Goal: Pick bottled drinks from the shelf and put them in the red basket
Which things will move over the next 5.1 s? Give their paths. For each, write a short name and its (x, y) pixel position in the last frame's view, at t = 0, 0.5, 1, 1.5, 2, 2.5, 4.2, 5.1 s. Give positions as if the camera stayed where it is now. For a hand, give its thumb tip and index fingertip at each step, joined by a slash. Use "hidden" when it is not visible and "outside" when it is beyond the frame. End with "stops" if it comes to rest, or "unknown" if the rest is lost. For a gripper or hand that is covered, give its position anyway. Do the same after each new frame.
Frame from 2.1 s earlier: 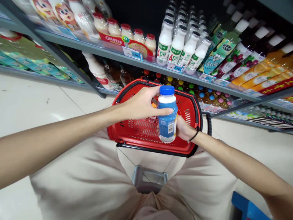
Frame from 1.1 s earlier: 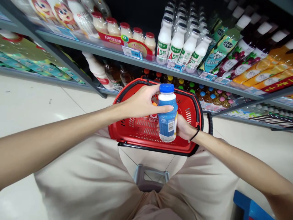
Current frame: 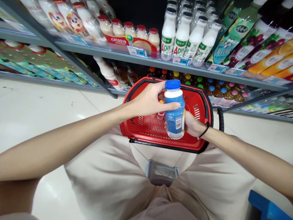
white drink bottle with blue cap and label: (174, 110) (174, 110) (174, 110) (174, 110) (175, 110) (173, 95) (147, 120) (149, 118)
left hand: (180, 107)/(176, 93) (179, 107)/(176, 94) (179, 107)/(176, 94) (179, 106)/(176, 94) (179, 103)/(177, 93) (165, 72)/(165, 81) (144, 119)/(140, 114) (147, 113)/(144, 115)
right hand: (172, 106)/(165, 114) (172, 105)/(164, 112) (173, 104)/(165, 110) (173, 107)/(165, 113) (175, 105)/(167, 113) (181, 101)/(171, 107) (183, 129)/(187, 129) (184, 129)/(189, 131)

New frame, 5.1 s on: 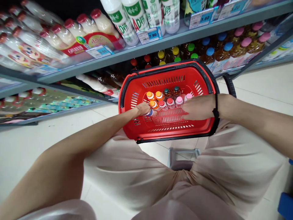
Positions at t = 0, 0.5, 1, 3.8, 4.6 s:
white drink bottle with blue cap and label: hidden hidden hidden (178, 60) (165, 98)
left hand: (147, 110)/(146, 112) (148, 111)/(147, 111) (149, 103)/(147, 100) (118, 78)/(125, 89) (101, 42)/(113, 81)
right hand: (183, 117)/(190, 117) (184, 113)/(190, 111) (181, 110)/(186, 108) (123, 87)/outside (156, 134)/(156, 117)

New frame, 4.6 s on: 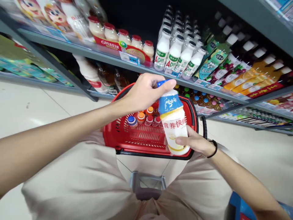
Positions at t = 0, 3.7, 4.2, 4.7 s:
white drink bottle with blue cap and label: (173, 118) (164, 115) stops
left hand: (179, 82)/(159, 95) (173, 123)/(169, 105) stops

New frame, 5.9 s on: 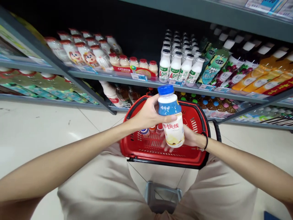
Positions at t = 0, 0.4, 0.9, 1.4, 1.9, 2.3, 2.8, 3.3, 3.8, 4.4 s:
white drink bottle with blue cap and label: (171, 117) (168, 120) (169, 114) (171, 123) stops
left hand: (178, 121)/(172, 103) (174, 127)/(173, 110) (173, 109)/(169, 99) (177, 129)/(177, 109) (178, 128)/(176, 109) (175, 128)/(176, 111) (175, 128)/(176, 110) (175, 127)/(176, 111) stops
right hand: (168, 121)/(162, 135) (170, 121)/(158, 130) (174, 117)/(158, 129) (172, 123)/(161, 129) (172, 123)/(162, 124) stops

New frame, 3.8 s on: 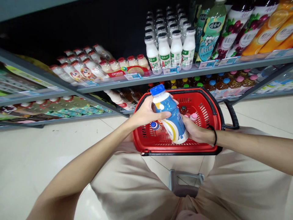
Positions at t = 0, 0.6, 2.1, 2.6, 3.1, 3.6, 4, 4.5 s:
white drink bottle with blue cap and label: (169, 115) (169, 115) (168, 114) (162, 104) (161, 101) (162, 101) stops
left hand: (172, 119)/(172, 101) (172, 119)/(173, 102) (168, 111)/(169, 97) (156, 92)/(158, 93) (151, 86)/(156, 91) (150, 87)/(157, 88) (147, 85)/(156, 88) (150, 84)/(153, 87)
right hand: (173, 113)/(164, 116) (174, 113)/(164, 116) (174, 113)/(164, 118) (171, 112)/(171, 121) (168, 128)/(171, 106) (170, 125)/(174, 106) (175, 118)/(175, 121) (166, 121)/(169, 113)

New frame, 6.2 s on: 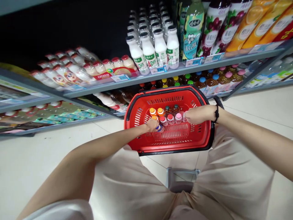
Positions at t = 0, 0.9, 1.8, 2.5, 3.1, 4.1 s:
left hand: (159, 129)/(157, 125) (128, 102)/(127, 103) unknown
right hand: (192, 121)/(192, 125) (177, 115)/(180, 117) unknown

